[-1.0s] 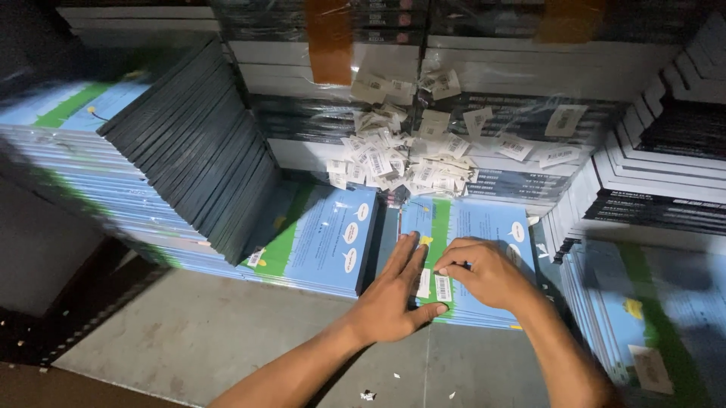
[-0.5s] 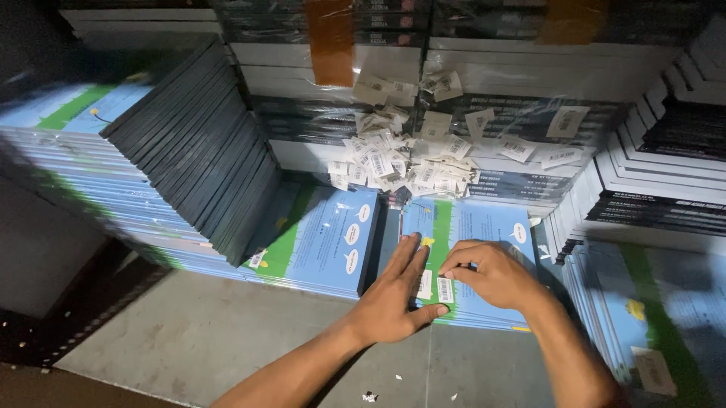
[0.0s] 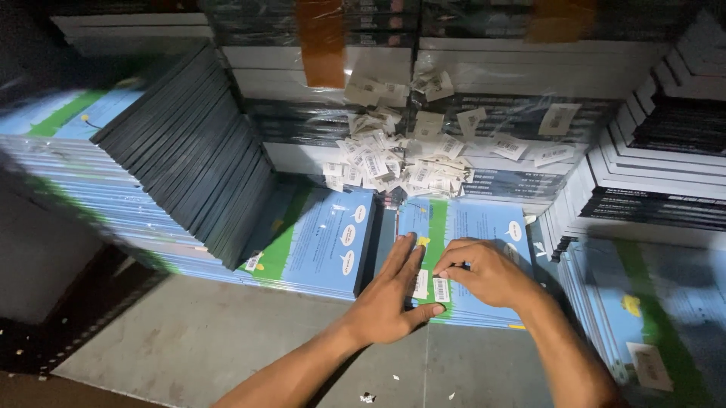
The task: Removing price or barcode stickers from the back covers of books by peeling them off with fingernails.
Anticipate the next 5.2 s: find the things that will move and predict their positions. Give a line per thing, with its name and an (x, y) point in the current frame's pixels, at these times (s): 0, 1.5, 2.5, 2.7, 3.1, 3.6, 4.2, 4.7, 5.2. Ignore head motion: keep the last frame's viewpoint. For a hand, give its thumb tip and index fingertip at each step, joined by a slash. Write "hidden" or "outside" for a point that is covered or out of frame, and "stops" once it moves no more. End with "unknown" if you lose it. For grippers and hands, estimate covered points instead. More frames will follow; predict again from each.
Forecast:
white barcode sticker: (441, 289) (441, 289) (441, 293) (441, 293) (442, 296) (441, 284) (431, 284) (436, 325) (476, 404)
left hand: (442, 309)/(419, 245) (441, 311)/(439, 257) (442, 311)/(437, 259) (443, 311)/(437, 260) (443, 310)/(437, 259) (444, 307)/(438, 271) (421, 286)/(433, 279) (446, 338)/(428, 337) (442, 336)/(424, 342)
right hand: (442, 269)/(435, 278) (446, 277)/(450, 282) (446, 283)/(455, 293) (446, 286)/(452, 294) (449, 292)/(451, 300) (448, 278)/(446, 281) (446, 284)/(438, 270) (456, 272)/(449, 265) (457, 270)/(452, 266)

